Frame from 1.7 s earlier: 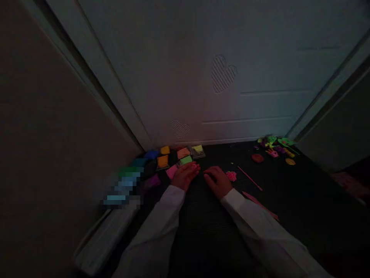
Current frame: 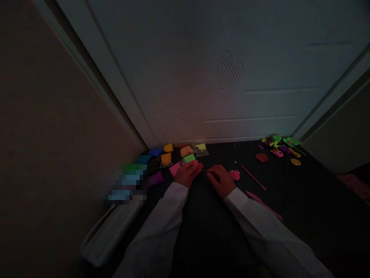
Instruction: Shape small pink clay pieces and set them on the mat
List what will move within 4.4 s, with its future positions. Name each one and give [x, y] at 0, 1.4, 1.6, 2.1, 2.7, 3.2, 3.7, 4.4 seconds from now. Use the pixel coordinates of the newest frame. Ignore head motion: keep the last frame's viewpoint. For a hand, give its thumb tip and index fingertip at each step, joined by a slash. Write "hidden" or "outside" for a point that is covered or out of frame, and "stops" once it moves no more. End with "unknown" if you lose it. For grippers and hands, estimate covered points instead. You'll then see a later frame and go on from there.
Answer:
small pink clay piece: [195, 164] [193, 169] [195, 169] [199, 167] [201, 170] [205, 171] [210, 172] hidden
left hand: [198, 165]/[198, 162] [194, 161]/[196, 165] [196, 163]/[196, 163] [199, 166]/[198, 163] [201, 168]/[197, 168] [207, 174]/[209, 165] [194, 163]/[196, 160] [198, 165]/[202, 163]
right hand: [210, 175]/[207, 172] [210, 175]/[207, 172] [210, 175]/[207, 170] [210, 175]/[207, 168] [210, 175]/[208, 169] [209, 176]/[206, 171] [211, 174]/[214, 179] [212, 173]/[213, 180]

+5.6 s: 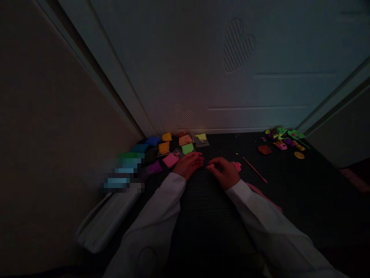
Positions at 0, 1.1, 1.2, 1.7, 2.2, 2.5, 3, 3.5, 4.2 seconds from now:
right hand: [209, 167]/[209, 164] [208, 168]/[209, 168] [208, 168]/[213, 173] [214, 164]/[208, 167] [210, 168]/[208, 167] [209, 171]/[211, 174] [209, 172]/[211, 173] [209, 171]/[205, 168] [205, 171]/[206, 173]

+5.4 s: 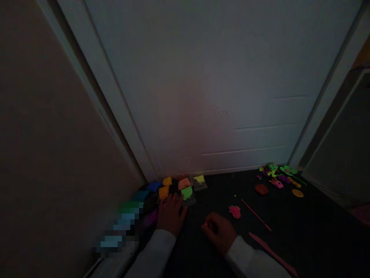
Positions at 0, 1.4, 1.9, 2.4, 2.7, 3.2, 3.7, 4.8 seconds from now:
small pink clay piece: [205, 225] [209, 217] [211, 215] [212, 220] [211, 225] [207, 230] stops
left hand: [187, 209]/[185, 197] [192, 212]/[192, 199] [194, 213]/[192, 196] [185, 226]/[180, 207] [191, 238]/[194, 218] [188, 235]/[190, 218] [187, 233]/[188, 219] [188, 232]/[188, 217]
right hand: [206, 228]/[207, 229] [209, 218]/[208, 218] [210, 216]/[210, 215] [212, 222]/[212, 222] [211, 227]/[210, 225] [207, 231]/[212, 234] [209, 230]/[209, 229] [209, 232]/[210, 231]

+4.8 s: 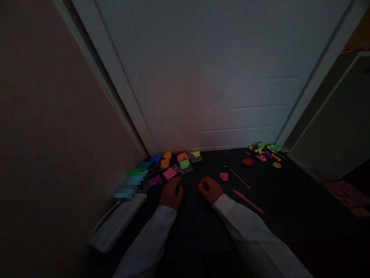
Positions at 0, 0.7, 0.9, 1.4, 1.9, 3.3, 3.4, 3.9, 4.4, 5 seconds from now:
left hand: [183, 187]/[183, 178] [192, 177]/[192, 169] [168, 167]/[173, 163] [173, 188]/[183, 194] [173, 187]/[173, 192] [183, 174]/[184, 175] [185, 175]/[186, 176] [187, 177]/[187, 178] stops

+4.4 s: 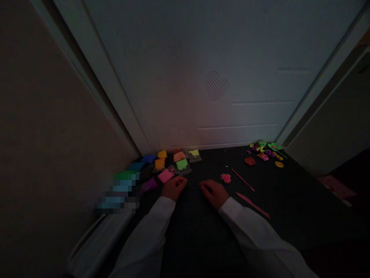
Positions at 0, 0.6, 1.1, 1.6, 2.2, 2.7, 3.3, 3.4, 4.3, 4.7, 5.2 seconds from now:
small pink clay piece: [202, 185] [203, 186] [202, 189] [202, 187] [202, 188] [198, 197] [199, 196] [200, 198] stops
left hand: [188, 181]/[187, 183] [188, 181]/[187, 183] [188, 181]/[187, 182] [187, 181]/[187, 182] [188, 180]/[188, 183] [187, 181]/[187, 183] [187, 180]/[185, 185] [186, 179]/[182, 189] [184, 177]/[186, 182] stops
right hand: [204, 188]/[198, 185] [204, 188]/[200, 184] [202, 191]/[203, 189] [202, 189]/[201, 188] [203, 190]/[201, 188] [199, 199]/[200, 196] [201, 198]/[200, 196] [201, 199]/[199, 197] [201, 202]/[198, 199] [203, 205]/[197, 199] [201, 205]/[197, 193]

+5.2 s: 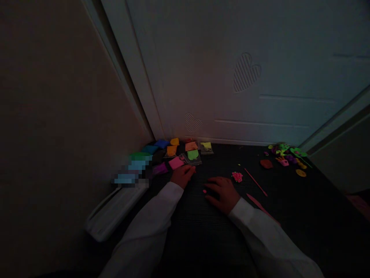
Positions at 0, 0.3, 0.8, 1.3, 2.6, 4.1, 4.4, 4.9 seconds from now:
small pink clay piece: [205, 192] [205, 192] [205, 192] [204, 192] [212, 192] [212, 190] stops
left hand: [195, 168]/[196, 173] [195, 168]/[195, 173] [195, 168]/[196, 173] [193, 165]/[193, 172] [199, 185]/[194, 171] unknown
right hand: [208, 198]/[205, 185] [208, 196]/[205, 184] [208, 196]/[205, 187] [205, 195]/[203, 189] [213, 191]/[210, 188] stops

